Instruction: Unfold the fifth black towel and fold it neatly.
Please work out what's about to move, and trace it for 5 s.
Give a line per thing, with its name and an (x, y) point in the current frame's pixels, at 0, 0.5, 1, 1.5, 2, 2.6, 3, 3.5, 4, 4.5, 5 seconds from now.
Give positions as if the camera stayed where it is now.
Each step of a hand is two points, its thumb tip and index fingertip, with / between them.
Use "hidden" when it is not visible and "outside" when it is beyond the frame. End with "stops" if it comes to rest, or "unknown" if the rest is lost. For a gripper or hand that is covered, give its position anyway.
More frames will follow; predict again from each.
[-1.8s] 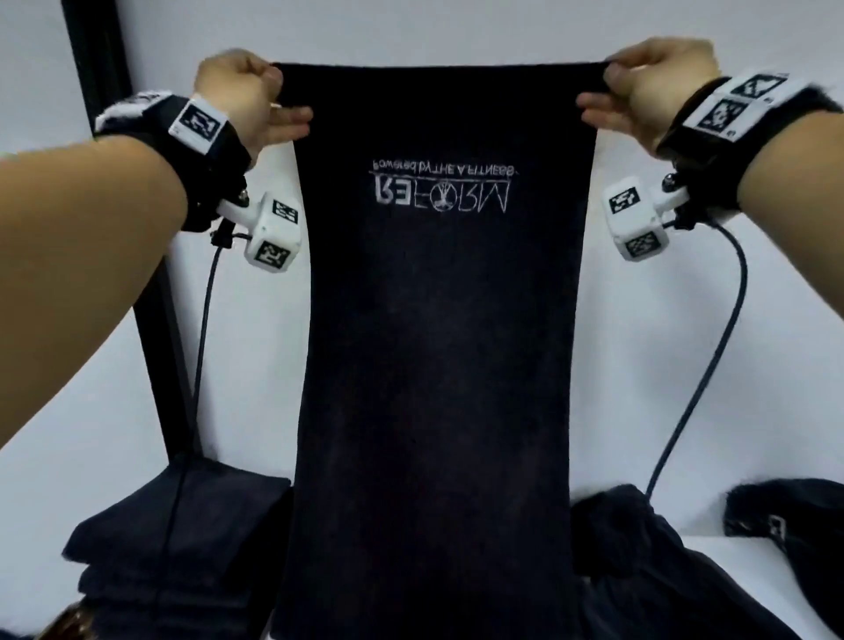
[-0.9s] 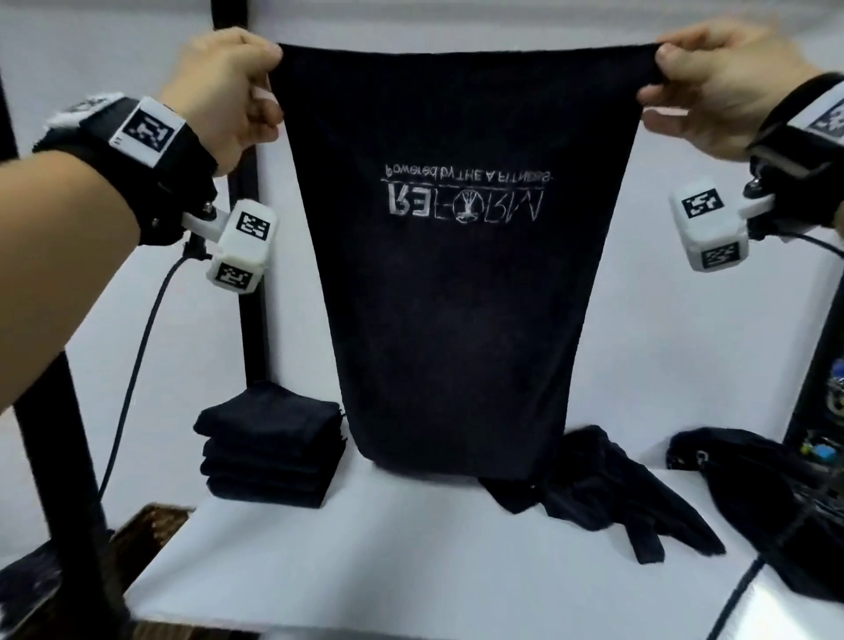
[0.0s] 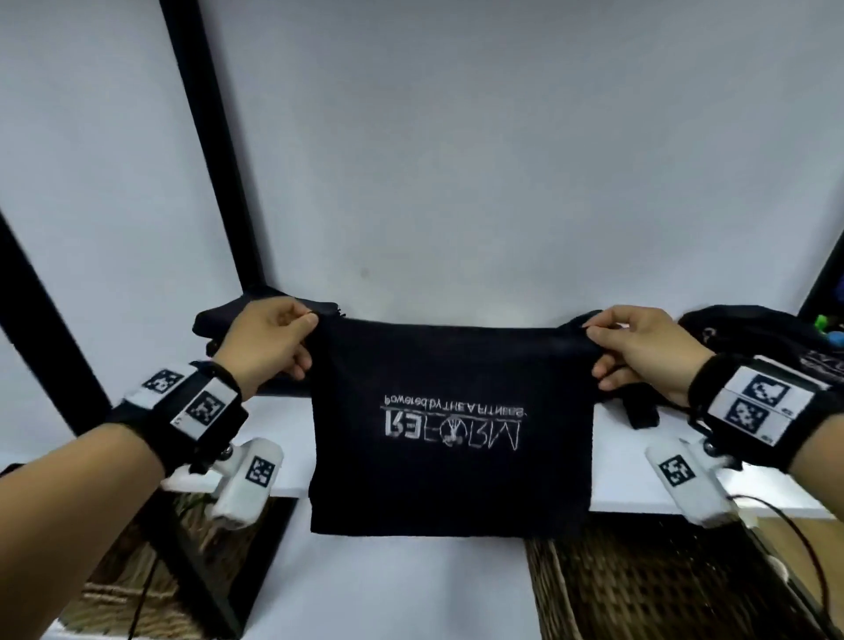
black towel with white logo: (451, 429) (455, 429) (445, 412) (448, 417) (461, 304) (466, 345) (462, 405) (448, 415) (450, 419) (453, 432) (453, 393)
left hand: (313, 319)/(312, 333) (370, 304)/(369, 305) (365, 447)/(368, 435) (323, 477)/(338, 476) (315, 211)/(308, 208) (337, 214)/(336, 217) (394, 333)/(398, 332) (399, 520)/(397, 482) (369, 492)/(373, 485) (304, 505)/(332, 502) (360, 348)/(356, 365)
right hand: (590, 332)/(586, 335) (538, 328)/(533, 323) (547, 494)/(541, 478) (586, 481)/(565, 466) (621, 202)/(615, 200) (581, 218)/(581, 218) (532, 347)/(523, 342) (553, 530)/(534, 485) (579, 509)/(554, 496) (606, 526)/(576, 514) (540, 362)/(542, 358)

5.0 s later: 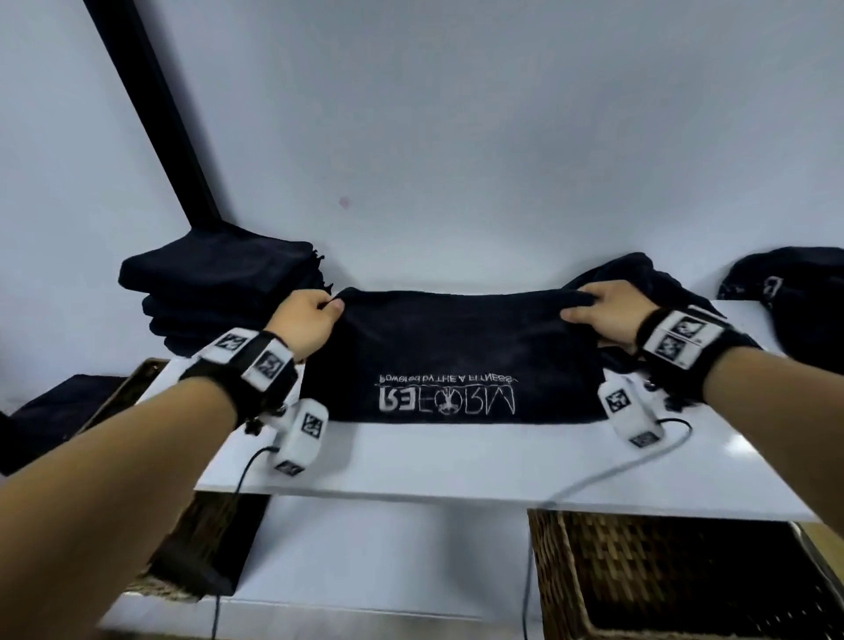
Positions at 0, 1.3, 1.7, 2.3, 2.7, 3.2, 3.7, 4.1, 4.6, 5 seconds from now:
black towel with white logo: (455, 356) (466, 377) (468, 378) (470, 376) (472, 376) (462, 360) (435, 487) (442, 422) (452, 427) (468, 444)
right hand: (564, 321)/(568, 318) (563, 330)/(566, 329) (562, 340)/(565, 345) (569, 327)/(576, 331) (573, 333)/(577, 331) (583, 317)/(586, 313) (630, 511)/(627, 509) (568, 376)/(579, 379) (565, 383)/(571, 369) (579, 631)/(546, 492)

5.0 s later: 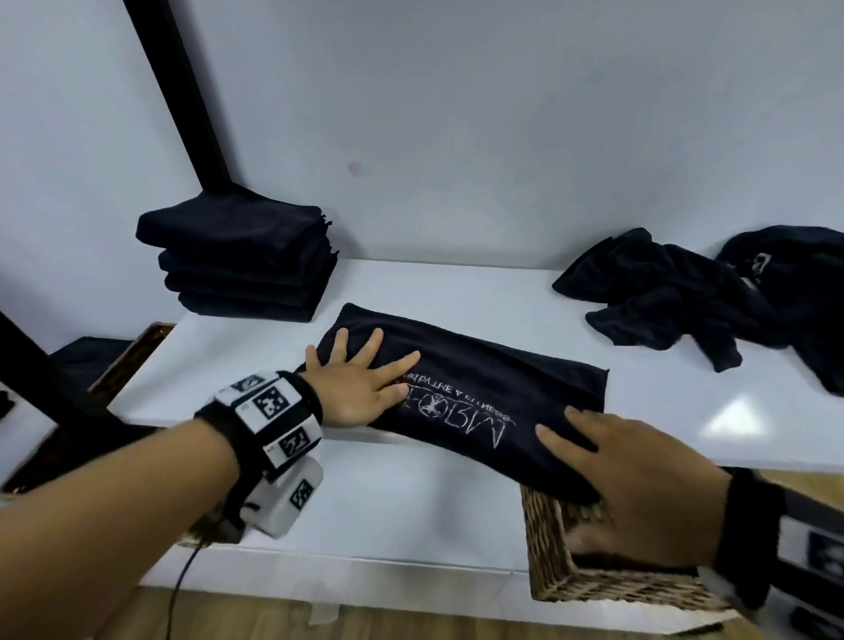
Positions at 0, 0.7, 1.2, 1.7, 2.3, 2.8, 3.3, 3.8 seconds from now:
black towel with white logo: (468, 393) (447, 388) (440, 404) (430, 359) (436, 359) (414, 352) (260, 179) (275, 218)
left hand: (405, 385)/(416, 354) (430, 511)/(454, 461) (416, 455)/(385, 475) (388, 323)/(363, 323) (406, 354)/(389, 315) (381, 350)/(364, 344) (182, 145)/(184, 129) (233, 191)/(242, 187)
right hand: (564, 548)/(538, 437) (505, 500)/(483, 485) (537, 458)/(522, 447) (464, 319)/(472, 331) (463, 371)/(484, 377) (455, 348)/(445, 344) (271, 181)/(276, 178) (271, 200)/(293, 182)

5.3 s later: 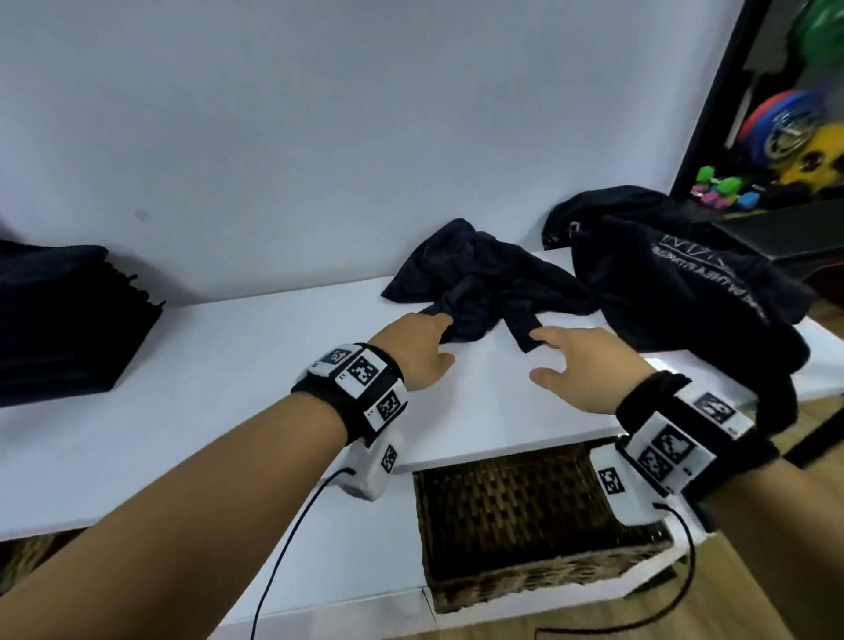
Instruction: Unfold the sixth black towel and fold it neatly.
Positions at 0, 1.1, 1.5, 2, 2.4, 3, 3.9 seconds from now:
black towel with white logo: (481, 280) (417, 347) (404, 359) (426, 428) (396, 403) (361, 180) (198, 6)
left hand: (451, 355)/(447, 322) (185, 482)/(206, 474) (119, 536)/(138, 499) (15, 638)/outside outside unknown
right hand: (530, 366)/(533, 324) (446, 447)/(452, 454) (383, 448)/(348, 438) (469, 626)/(415, 602) (518, 558)/(500, 555) outside unknown

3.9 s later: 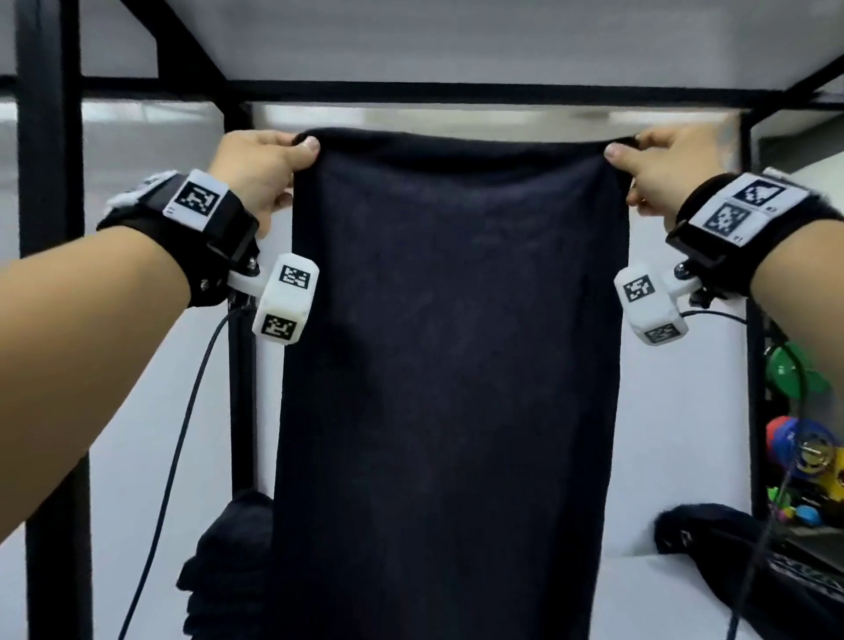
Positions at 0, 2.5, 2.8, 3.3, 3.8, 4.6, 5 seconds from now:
black towel with white logo: (448, 383) hidden outside outside outside (469, 512) (456, 450)

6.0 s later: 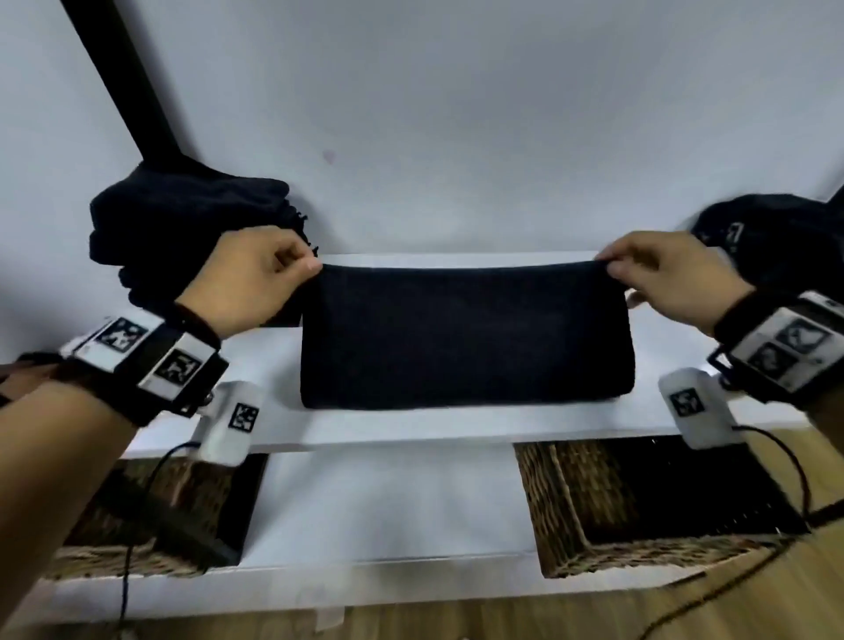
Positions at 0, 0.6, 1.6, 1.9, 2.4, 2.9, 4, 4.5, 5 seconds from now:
black towel with white logo: (467, 335) (460, 331) (413, 336) (382, 322) (375, 322) (384, 352) (378, 353) (380, 356) (284, 177)
left hand: (317, 268)/(314, 274) (355, 365)/(370, 359) (394, 329)/(396, 342) (322, 289)/(316, 286) (308, 303)/(289, 285) (337, 332)/(333, 318) (332, 398)/(330, 321) (311, 343)/(290, 344) (155, 119)/(151, 99)
right hand: (611, 271)/(596, 270) (566, 368)/(608, 371) (476, 339)/(493, 288) (411, 302)/(409, 290) (395, 277)/(390, 275) (412, 328)/(425, 320) (388, 310)/(402, 309) (402, 344)/(411, 347) (324, 154)/(299, 151)

